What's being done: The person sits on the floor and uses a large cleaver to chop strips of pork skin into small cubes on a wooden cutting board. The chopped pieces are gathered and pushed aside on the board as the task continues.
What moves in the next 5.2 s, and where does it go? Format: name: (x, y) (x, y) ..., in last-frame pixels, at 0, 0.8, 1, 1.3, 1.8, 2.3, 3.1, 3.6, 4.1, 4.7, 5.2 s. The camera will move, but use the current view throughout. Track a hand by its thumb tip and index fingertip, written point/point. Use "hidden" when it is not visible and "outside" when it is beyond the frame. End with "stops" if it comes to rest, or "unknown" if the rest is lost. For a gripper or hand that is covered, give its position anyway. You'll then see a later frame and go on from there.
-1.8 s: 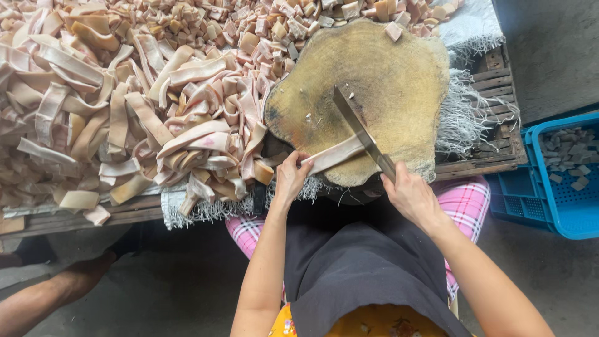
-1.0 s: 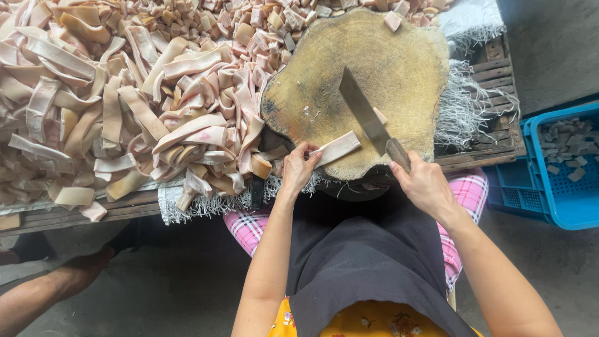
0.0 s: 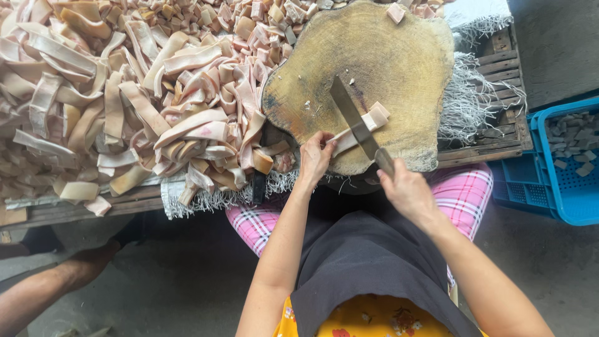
large cleaver: (358, 124) (369, 86) (349, 125) (355, 109) (357, 144) (392, 112) (365, 94) (391, 73) (387, 77) (378, 82) (360, 101)
pink pork skin strip: hidden hidden hidden hidden hidden (302, 140) (348, 140) (345, 140) (348, 142) stops
bunch of chopped pork skin cubes: (376, 116) (376, 116) (376, 116) (376, 116) (362, 133) (367, 129) (377, 121) stops
left hand: (333, 141)/(331, 136) (342, 139)/(340, 133) (337, 142)/(335, 138) (341, 149)/(338, 139) (255, 154)/(247, 149) (299, 134)/(307, 137) (320, 152)/(317, 149) (327, 146)/(323, 143) (335, 146)/(331, 142) (340, 146)/(339, 140) (340, 144)/(340, 140)
right hand: (381, 171)/(394, 168) (393, 158)/(404, 149) (372, 175)/(387, 171) (377, 163)/(387, 159) (387, 186)/(399, 176) (403, 163)/(415, 160) (386, 157)/(401, 150) (401, 141)/(414, 137) (405, 144)/(416, 141) (399, 151)/(411, 143) (387, 161)/(396, 152)

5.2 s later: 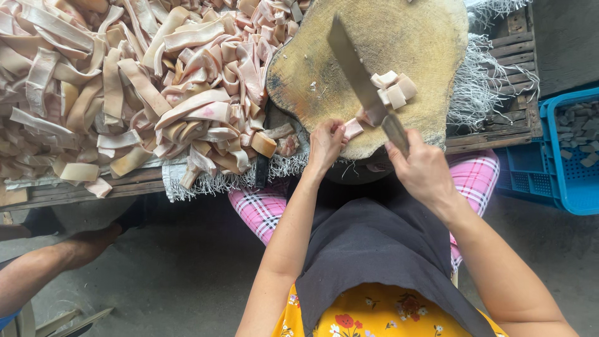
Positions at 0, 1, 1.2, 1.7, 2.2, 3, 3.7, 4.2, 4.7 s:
large cleaver: (363, 81) (342, 138) (376, 116) (399, 89) (400, 91) (378, 98) (382, 66) (373, 88) (365, 103)
tan-backed pork skin strip: (263, 144) (263, 144) (262, 144) (241, 132) (356, 121) (342, 129) (346, 126) stops
bunch of chopped pork skin cubes: (392, 91) (392, 91) (371, 101) (399, 85) stops
left hand: (342, 127)/(342, 124) (258, 142)/(238, 138) (277, 146)/(253, 137) (231, 132)/(226, 126) (337, 126)/(328, 121) (325, 134)/(319, 133) (336, 130)/(330, 127) (342, 131)/(333, 129) (345, 130)/(338, 125)
right hand: (390, 145)/(400, 136) (375, 179)/(383, 169) (402, 163)/(417, 154) (411, 141)/(427, 142) (415, 146)/(429, 147) (402, 148)/(413, 148) (406, 132)/(418, 122) (399, 142)/(410, 139) (388, 151)/(401, 146)

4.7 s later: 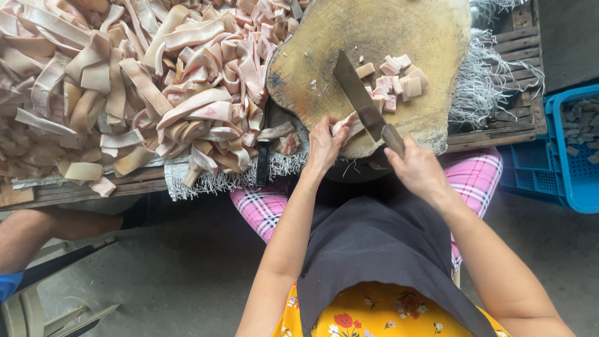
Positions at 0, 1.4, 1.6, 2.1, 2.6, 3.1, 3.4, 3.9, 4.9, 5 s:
large cleaver: (363, 101) (360, 68) (371, 52) (335, 83) (429, 62) (360, 116) (391, 99) (385, 99) (397, 96) (394, 96)
narrow pork skin strip: (276, 131) (276, 131) (276, 131) (276, 131) (276, 131) (276, 131) (258, 130) (346, 107) (358, 124) (359, 120)
bunch of chopped pork skin cubes: (396, 81) (396, 81) (396, 81) (396, 81) (369, 92) (385, 88) (402, 80) (410, 82) stops
left hand: (344, 128)/(337, 124) (354, 124)/(346, 123) (341, 126)/(328, 113) (349, 125)/(343, 120) (344, 113)/(339, 86) (268, 146)/(268, 133) (258, 133)/(258, 125) (364, 118)/(343, 104) (334, 128)/(334, 131) (339, 125)/(338, 124)
right hand: (386, 148)/(400, 144) (385, 131)/(396, 123) (391, 137)/(404, 127) (359, 132)/(372, 127) (429, 121)/(431, 127) (391, 159)/(405, 153) (410, 148)/(427, 145) (405, 150)/(421, 145) (416, 149)/(430, 150) (413, 148)/(424, 149)

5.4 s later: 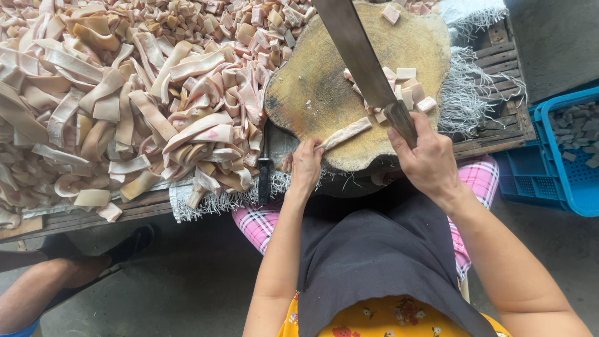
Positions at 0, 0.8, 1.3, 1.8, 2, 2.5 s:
large cleaver: (361, 64) (352, 72) (364, 71) (358, 96) (345, 72) (379, 90)
left hand: (321, 148)/(319, 143) (325, 153)/(320, 150) (329, 144)/(328, 140) (330, 145)/(328, 143) (333, 143)/(330, 143) (333, 134)/(336, 114)
right hand: (393, 133)/(404, 121) (379, 154)/(391, 147) (391, 142)/(403, 135) (383, 146)/(394, 142) (376, 151)/(389, 148) (396, 160)/(405, 156)

